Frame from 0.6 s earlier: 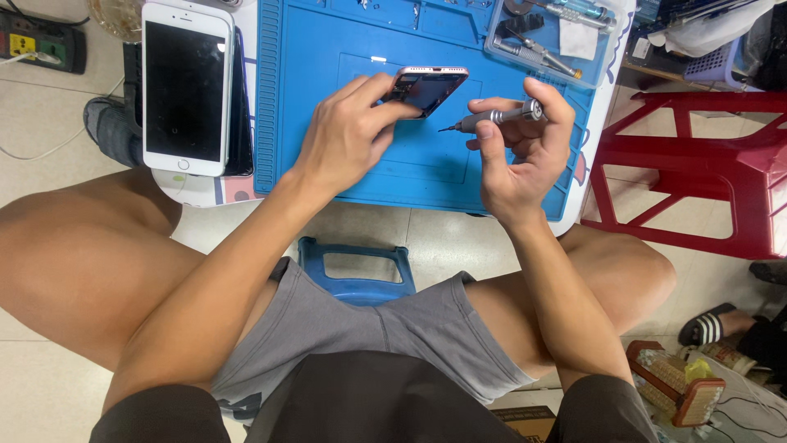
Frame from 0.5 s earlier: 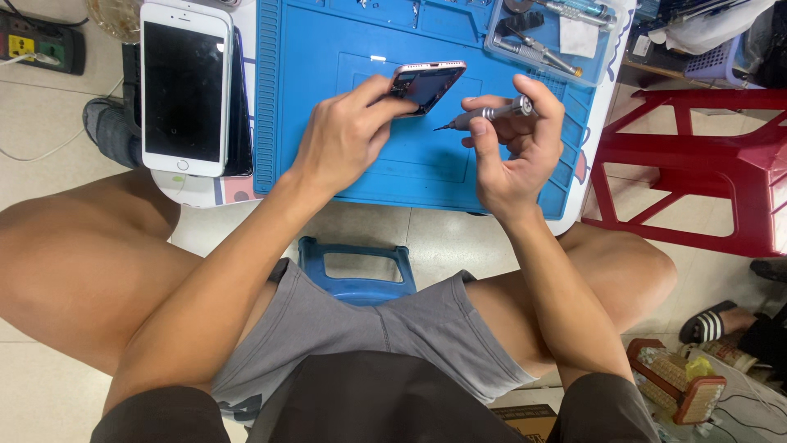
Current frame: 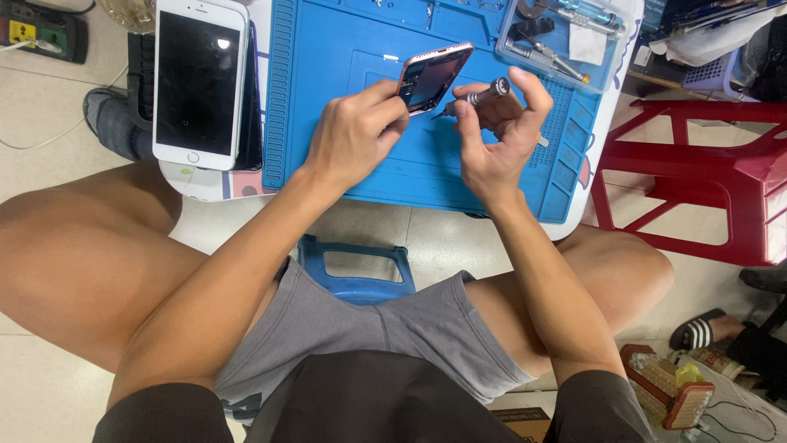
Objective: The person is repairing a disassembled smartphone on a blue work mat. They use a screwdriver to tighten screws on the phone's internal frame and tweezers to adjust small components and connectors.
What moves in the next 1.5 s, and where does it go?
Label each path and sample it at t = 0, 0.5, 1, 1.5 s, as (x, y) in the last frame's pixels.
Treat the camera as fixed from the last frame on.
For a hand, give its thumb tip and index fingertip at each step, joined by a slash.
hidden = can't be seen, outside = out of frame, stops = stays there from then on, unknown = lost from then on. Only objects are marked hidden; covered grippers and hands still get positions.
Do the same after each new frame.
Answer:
gray precision screwdriver: (477, 97) (459, 86) (454, 87) (452, 89)
right hand: (465, 102)/(507, 79) (443, 94)/(482, 81) (438, 95)/(475, 83) (436, 99)/(470, 85)

